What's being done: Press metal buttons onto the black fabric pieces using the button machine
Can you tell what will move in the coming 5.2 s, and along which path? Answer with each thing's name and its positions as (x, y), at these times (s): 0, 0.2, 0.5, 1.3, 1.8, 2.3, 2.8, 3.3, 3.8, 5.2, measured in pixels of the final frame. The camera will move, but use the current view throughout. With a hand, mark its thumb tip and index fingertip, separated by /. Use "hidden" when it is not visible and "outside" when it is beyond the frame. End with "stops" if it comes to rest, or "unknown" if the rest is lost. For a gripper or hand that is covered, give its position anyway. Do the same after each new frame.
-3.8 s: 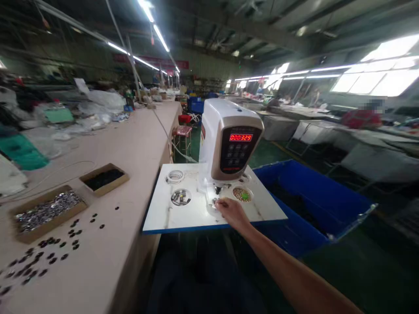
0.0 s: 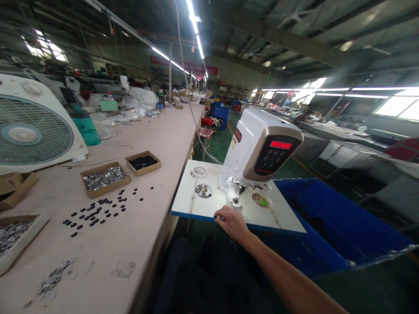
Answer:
black fabric piece with white print: (196, 281) (199, 288) outside outside outside outside outside outside outside outside
small metal button: (215, 217) (214, 218) (227, 296) outside outside outside outside outside outside outside
right hand: (216, 218)/(214, 217) (215, 223)/(212, 223) (227, 299)/(223, 294) outside outside outside outside outside outside outside

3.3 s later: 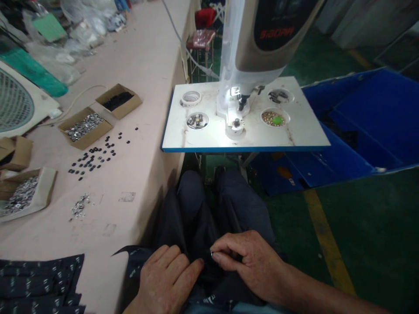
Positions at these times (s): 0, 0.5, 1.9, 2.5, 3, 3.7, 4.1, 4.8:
black fabric piece with white print: (200, 257) (202, 266) (202, 273) (206, 264) (202, 253) (201, 236) (218, 192) (238, 164)
small metal button: (211, 254) (205, 261) (205, 259) hidden hidden hidden hidden hidden
left hand: (194, 269)/(202, 264) (190, 269)/(201, 265) (192, 268)/(206, 266) (196, 269)/(203, 272) (209, 274)/(195, 277) (208, 257)/(206, 255) (233, 205)/(222, 206) (242, 150)/(241, 152)
right hand: (213, 258)/(212, 262) (207, 264)/(208, 269) (209, 262)/(204, 271) (219, 283)/(205, 265) (216, 264)/(220, 264) (213, 252)/(210, 241) (237, 197)/(213, 187) (246, 139)/(240, 146)

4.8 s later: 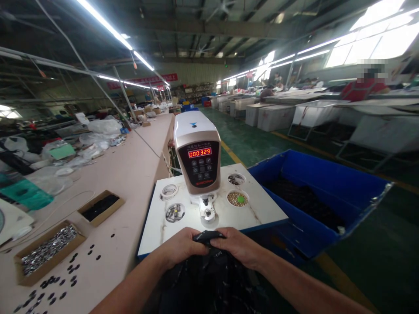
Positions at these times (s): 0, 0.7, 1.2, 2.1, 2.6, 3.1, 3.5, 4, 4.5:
black fabric piece with white print: (208, 272) (212, 252) (212, 246) (212, 249) (214, 256) stops
left hand: (209, 254)/(211, 253) (209, 221)/(210, 222) (208, 212)/(208, 213) (209, 212)/(207, 214) (205, 211)/(202, 217) stops
right hand: (209, 243)/(208, 244) (210, 214)/(215, 221) (207, 207)/(213, 210) (209, 202)/(208, 203) (209, 204)/(211, 204) stops

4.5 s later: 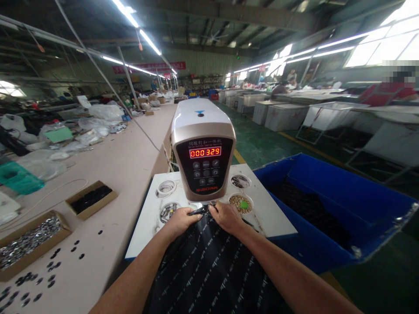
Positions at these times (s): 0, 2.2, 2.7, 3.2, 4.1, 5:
black fabric piece with white print: (209, 266) hidden hidden hidden outside outside

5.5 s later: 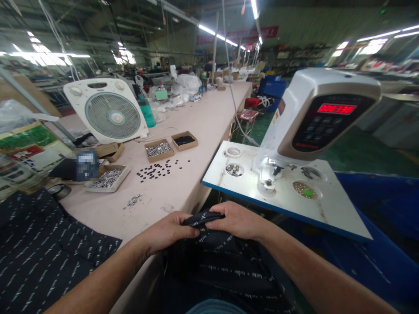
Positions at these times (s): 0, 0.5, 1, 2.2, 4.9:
black fabric piece with white print: (215, 260) (212, 256) (209, 254) (214, 262) (207, 232)
left hand: (200, 236)/(203, 236) (201, 232)/(202, 231) (195, 234)/(195, 237) (193, 250)/(193, 248) (209, 269)/(211, 257)
right hand: (207, 228)/(207, 228) (207, 226)/(204, 225) (203, 222)/(197, 220) (209, 240)/(197, 226) (196, 217)/(200, 217)

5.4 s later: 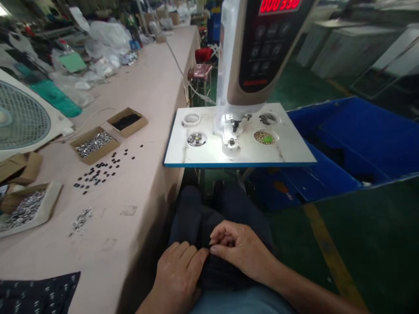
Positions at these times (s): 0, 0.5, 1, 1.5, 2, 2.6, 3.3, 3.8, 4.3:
black fabric piece with white print: (209, 249) (207, 250) (199, 253) (200, 255) (203, 258) (198, 268) (196, 260) (197, 258) (198, 256)
small metal button: (210, 248) (209, 260) (200, 254) (199, 265) (198, 273) (197, 268) hidden hidden hidden
left hand: (197, 267)/(208, 252) (195, 278)/(204, 258) (193, 282)/(200, 263) (185, 289)/(194, 277) (185, 285)/(196, 276) (185, 282)/(193, 280) (198, 275)/(192, 274) (199, 272)/(194, 276) (200, 270)/(194, 269)
right hand: (212, 252)/(211, 243) (211, 266)/(210, 257) (205, 254)/(198, 246) (204, 265)/(195, 249) (206, 273)/(191, 264) (207, 296)/(188, 264) (205, 266)/(188, 249) (207, 264)/(192, 242) (204, 265)/(190, 242)

